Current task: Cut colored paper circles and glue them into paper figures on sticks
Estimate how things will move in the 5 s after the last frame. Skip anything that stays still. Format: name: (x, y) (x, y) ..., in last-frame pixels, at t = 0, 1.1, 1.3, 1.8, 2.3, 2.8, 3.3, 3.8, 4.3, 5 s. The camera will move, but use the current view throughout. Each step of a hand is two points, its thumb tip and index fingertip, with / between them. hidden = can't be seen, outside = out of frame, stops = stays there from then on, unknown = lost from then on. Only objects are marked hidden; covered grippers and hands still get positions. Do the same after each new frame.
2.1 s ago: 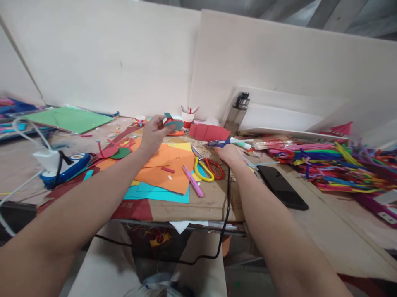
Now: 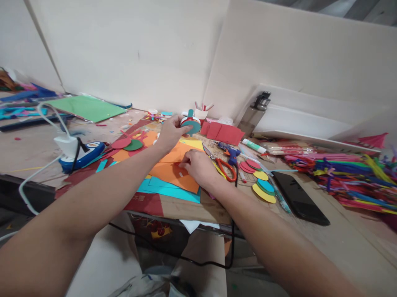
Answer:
teal paper circle figure: (191, 125) (191, 127) (191, 127) (193, 128) (195, 130) (200, 134) (203, 138) stops
small red paper strip: (178, 164) (178, 161) (178, 161) (179, 164) (204, 143) (215, 138) (213, 136) (209, 138) (208, 139) hidden
left hand: (194, 127)/(189, 124) (194, 128)/(190, 124) (194, 128)/(190, 125) (194, 130)/(191, 126) (199, 133)/(196, 128) (204, 140)/(201, 133) (205, 141)/(202, 136) (204, 140)/(202, 137) (204, 140)/(203, 137) (208, 143)/(202, 136)
right hand: (184, 164)/(183, 166) (184, 163)/(185, 164) (186, 165)/(180, 163) (182, 168)/(180, 172) (205, 146)/(208, 147) (217, 137)/(218, 142) (221, 137)/(215, 137) (218, 141)/(209, 141) (216, 142)/(208, 144) (212, 139)/(212, 136)

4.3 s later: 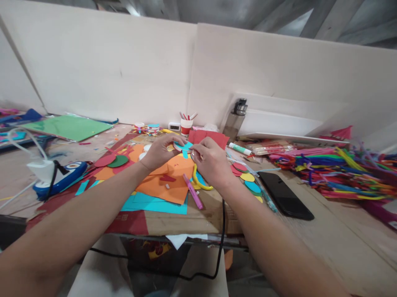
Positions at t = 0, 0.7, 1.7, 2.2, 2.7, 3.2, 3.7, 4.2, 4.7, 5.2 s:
teal paper circle figure: (184, 148) (185, 150) (187, 152) (188, 153) (187, 152) (186, 155) stops
left hand: (185, 149)/(184, 146) (188, 152)/(184, 146) (190, 151)/(188, 147) (191, 152)/(188, 148) (191, 152)/(187, 149) (191, 148)/(190, 149) (189, 144)/(190, 147) (189, 145)/(191, 148) (190, 146)/(190, 150) (191, 147)/(190, 151)
right hand: (197, 150)/(190, 153) (193, 148)/(193, 144) (191, 146)/(194, 149) (192, 147)/(195, 149) (194, 144)/(193, 148) (192, 147)/(192, 149) (192, 147)/(192, 150) (194, 147)/(194, 151) (193, 146)/(198, 151) (196, 145)/(198, 145)

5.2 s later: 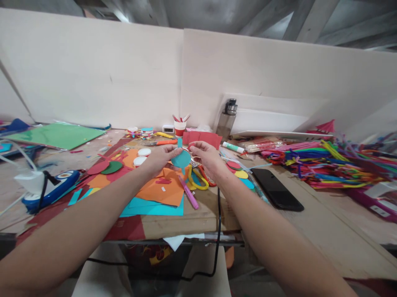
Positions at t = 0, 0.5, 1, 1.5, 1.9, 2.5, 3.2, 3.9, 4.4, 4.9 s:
blue hot glue gun: hidden hidden (212, 157) (212, 157) (212, 157) (212, 157) (212, 157) (212, 157) (209, 154) (205, 150)
teal paper circle figure: (181, 158) (176, 150) (169, 144) (176, 150) (180, 153) (180, 153) (181, 154) (167, 144) (168, 141) (177, 144)
left hand: (184, 149)/(184, 153) (179, 147)/(177, 146) (173, 142)/(168, 140) (179, 148)/(178, 146) (182, 152)/(183, 148) (182, 152)/(182, 148) (183, 154)/(183, 149) (170, 142)/(166, 141) (172, 145)/(171, 141) (171, 148)/(176, 144)
right hand: (189, 147)/(191, 146) (193, 146)/(195, 144) (181, 155)/(182, 160) (187, 146)/(189, 147) (184, 148)/(189, 151) (188, 144)/(192, 151) (188, 146)/(192, 151) (178, 165)/(176, 167) (208, 157)/(212, 155) unknown

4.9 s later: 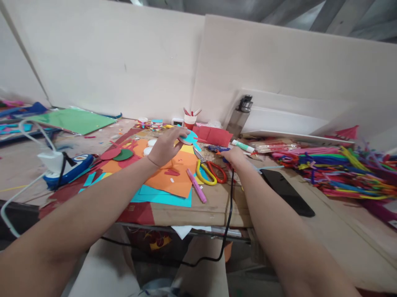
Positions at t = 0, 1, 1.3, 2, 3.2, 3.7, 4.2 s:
blue hot glue gun: (217, 146) (210, 130) (209, 131) (206, 132) (207, 134) (225, 129) hidden
teal paper circle figure: (189, 138) (177, 132) (178, 132) (177, 132) (176, 130) (172, 129) (178, 133)
left hand: (182, 141)/(188, 137) (170, 135)/(176, 131) (171, 135)/(177, 133) (171, 135)/(177, 133) (172, 134)/(178, 136) (172, 133)/(170, 127) (174, 136)/(176, 131)

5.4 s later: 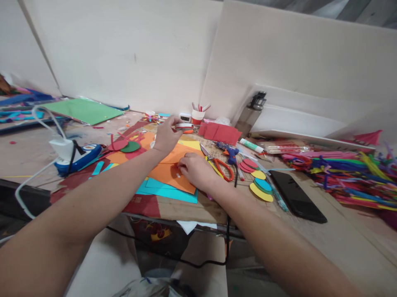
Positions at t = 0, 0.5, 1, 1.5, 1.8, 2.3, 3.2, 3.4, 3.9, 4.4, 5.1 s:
teal paper circle figure: (184, 126) (185, 127) (185, 129) (191, 132) (195, 135) (199, 136) (199, 141) stops
small red paper strip: (178, 166) (180, 166) (183, 159) (196, 145) (205, 138) (207, 137) hidden hidden hidden hidden hidden
left hand: (183, 130)/(182, 124) (184, 130)/(183, 125) (183, 132)/(185, 127) (185, 133)/(190, 130) (188, 136)/(193, 134) (195, 139)/(197, 137) (197, 142)/(200, 140) (201, 144)/(200, 136) (204, 140)/(201, 134) (198, 127)/(195, 133) (199, 128)/(195, 132)
right hand: (182, 166)/(179, 169) (183, 167)/(183, 168) (187, 161)/(186, 164) (198, 147)/(198, 147) (207, 139)/(210, 141) (213, 141)/(214, 142) (206, 145)/(203, 143) (209, 142)/(214, 128) (202, 143)/(207, 144) stops

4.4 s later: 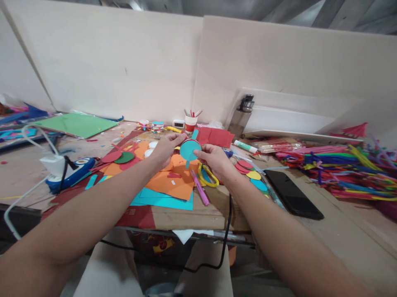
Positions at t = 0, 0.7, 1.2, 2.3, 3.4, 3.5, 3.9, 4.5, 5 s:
teal paper circle figure: (190, 149) (192, 149) (194, 149) (193, 147) (192, 140) stops
right hand: (192, 151)/(196, 152) (192, 150)/(198, 151) (193, 150)/(200, 151) (203, 139)/(203, 148) (196, 145)/(198, 144) stops

